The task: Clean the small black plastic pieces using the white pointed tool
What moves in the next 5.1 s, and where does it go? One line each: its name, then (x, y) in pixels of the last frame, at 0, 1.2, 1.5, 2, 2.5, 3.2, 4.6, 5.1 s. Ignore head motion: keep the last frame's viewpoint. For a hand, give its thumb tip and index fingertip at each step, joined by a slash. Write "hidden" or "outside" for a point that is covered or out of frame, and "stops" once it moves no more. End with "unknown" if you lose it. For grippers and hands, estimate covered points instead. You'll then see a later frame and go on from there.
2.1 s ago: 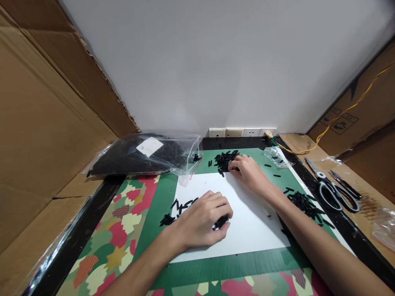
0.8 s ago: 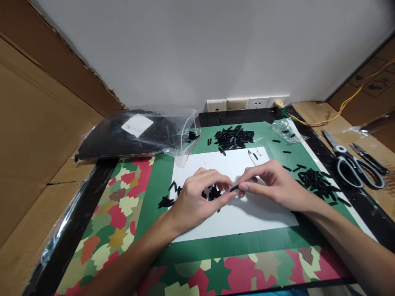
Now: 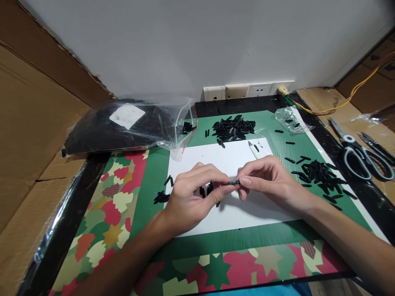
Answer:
small black plastic piece: (235, 183) (217, 201) hidden hidden hidden hidden hidden hidden
small black plastic piece: hidden hidden (221, 147) (220, 164) (229, 174) (227, 173) (229, 175) (229, 176)
left hand: (236, 189)/(233, 189) (219, 179)/(224, 179) (221, 195)/(236, 193) (211, 173)/(215, 166) (223, 176)/(227, 183) (222, 175)/(229, 185) (223, 177)/(228, 184) (222, 179)/(228, 188)
right hand: (238, 181)/(237, 192) (225, 179)/(224, 186) (228, 151)/(228, 153) (222, 164)/(225, 167) (229, 190)/(231, 175) (230, 182)/(231, 177) (232, 181)/(233, 175) (230, 182)/(232, 178)

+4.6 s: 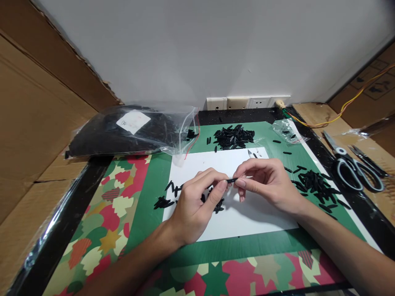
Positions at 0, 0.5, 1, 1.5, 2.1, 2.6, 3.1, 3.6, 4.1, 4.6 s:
white pointed tool: (252, 155) (252, 155) (252, 155) (252, 155) (261, 176) (262, 190) (311, 182) hidden hidden (286, 207)
small black plastic piece: (231, 181) (232, 182) (231, 187) (226, 189) (229, 178) (226, 174) (222, 170) (223, 172) (223, 175) (223, 176)
left hand: (225, 183)/(230, 191) (225, 185)/(230, 194) (228, 189)/(230, 200) (225, 193)/(233, 203) (225, 185)/(238, 183) (223, 181)/(237, 179) (220, 179)/(232, 174) (220, 179)/(232, 177) (219, 179)/(230, 185) (220, 181)/(231, 184)
right hand: (235, 187)/(235, 181) (233, 188)/(235, 184) (231, 188)/(231, 188) (250, 161)/(259, 154) (256, 167)/(251, 159) (258, 175)/(246, 170) (270, 159)/(265, 163) (251, 186)/(245, 180) (246, 191)/(247, 193) (244, 194)/(246, 196)

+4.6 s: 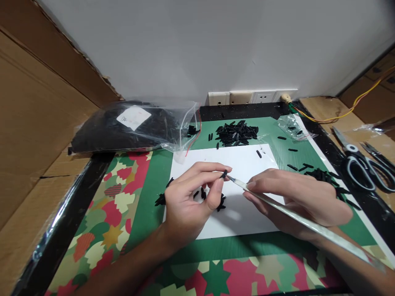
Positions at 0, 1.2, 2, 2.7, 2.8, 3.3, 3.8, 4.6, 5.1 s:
white pointed tool: (297, 218) (282, 241) (292, 229) (297, 213) (299, 212) (296, 191) (290, 183) (287, 198) (254, 210)
small black plastic piece: (224, 174) (232, 177) (230, 175) (230, 177) (231, 177) (230, 176) (229, 176) (228, 174) (230, 180)
left hand: (221, 179)/(232, 183) (229, 183)/(242, 184) (225, 180)/(235, 195) (225, 184)/(235, 188) (225, 185)/(236, 188) (226, 182)/(234, 182) (226, 181)/(234, 181) (230, 179)/(229, 183) (229, 184)/(229, 189)
right hand: (246, 193)/(248, 196) (248, 194)/(244, 207) (252, 184)/(252, 197) (242, 188)/(248, 194) (243, 188)/(248, 193) (238, 181)/(246, 183) (237, 180)/(248, 183) (242, 175)/(246, 181) (247, 176)/(234, 180)

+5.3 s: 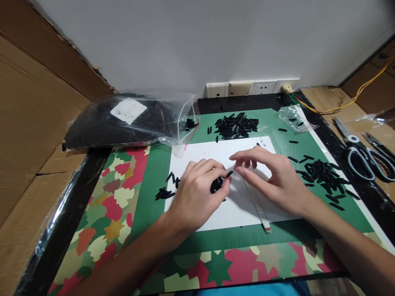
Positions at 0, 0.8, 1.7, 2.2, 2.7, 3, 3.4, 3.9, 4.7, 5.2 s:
small black plastic piece: (229, 174) (235, 173) (235, 172) (233, 174) (235, 175) (235, 166) (287, 129) hidden hidden hidden
small black plastic piece: (293, 141) (293, 141) (293, 141) (293, 141) (293, 141) (293, 141) hidden hidden (294, 136) (283, 136)
left hand: (226, 177)/(227, 181) (226, 176)/(237, 172) (224, 174)/(234, 174) (227, 175)/(236, 177) (227, 177)/(236, 175) (225, 174)/(235, 166) (215, 170)/(230, 163) (211, 171)/(227, 167) (207, 164)/(221, 160) (206, 163)/(221, 157)
right hand: (240, 170)/(230, 163) (242, 176)/(240, 166) (243, 175)/(239, 173) (236, 182)/(235, 178) (239, 181)/(236, 176) (241, 165)/(241, 164) (287, 123)/(292, 125) (280, 124)/(283, 121) (285, 135)/(285, 133) (283, 142)/(282, 132)

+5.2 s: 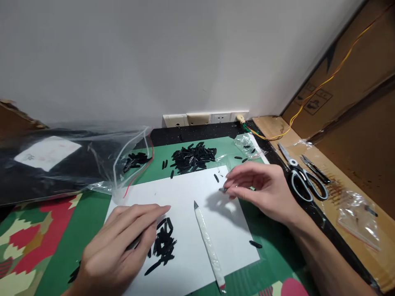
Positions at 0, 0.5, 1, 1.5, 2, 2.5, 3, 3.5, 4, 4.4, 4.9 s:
small black plastic piece: (223, 191) (180, 230) (178, 236) (175, 241) hidden hidden hidden hidden hidden hidden hidden
small black plastic piece: (217, 178) (217, 178) (217, 178) (217, 178) (217, 178) (207, 185) (178, 230) (177, 231) stops
left hand: (153, 222)/(169, 213) (175, 239)/(183, 232) (175, 239)/(182, 234) (172, 242)/(182, 237) (149, 243)/(168, 234) (150, 237)/(165, 235) (169, 229)/(177, 234) (164, 234)/(180, 240) (164, 236)/(179, 242) (163, 236)/(177, 243) (164, 237)/(176, 245)
right hand: (230, 191)/(230, 179) (191, 239)/(188, 221) (192, 238)/(189, 228) (189, 235)/(191, 230) (268, 181)/(264, 183) (216, 183)/(210, 188) (175, 230)/(178, 237) (175, 230)/(177, 239) (176, 232)/(177, 241) stops

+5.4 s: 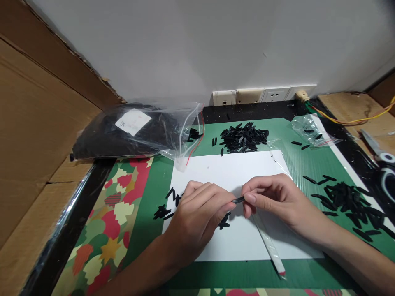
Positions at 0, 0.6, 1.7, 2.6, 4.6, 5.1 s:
left hand: (226, 201)/(235, 209) (227, 202)/(238, 207) (231, 203)/(238, 201) (229, 201)/(237, 199) unknown
right hand: (241, 196)/(244, 210) (242, 198)/(242, 205) (244, 205)/(243, 201) (243, 210)/(243, 201) (239, 216)/(244, 205) (245, 206)/(248, 203)

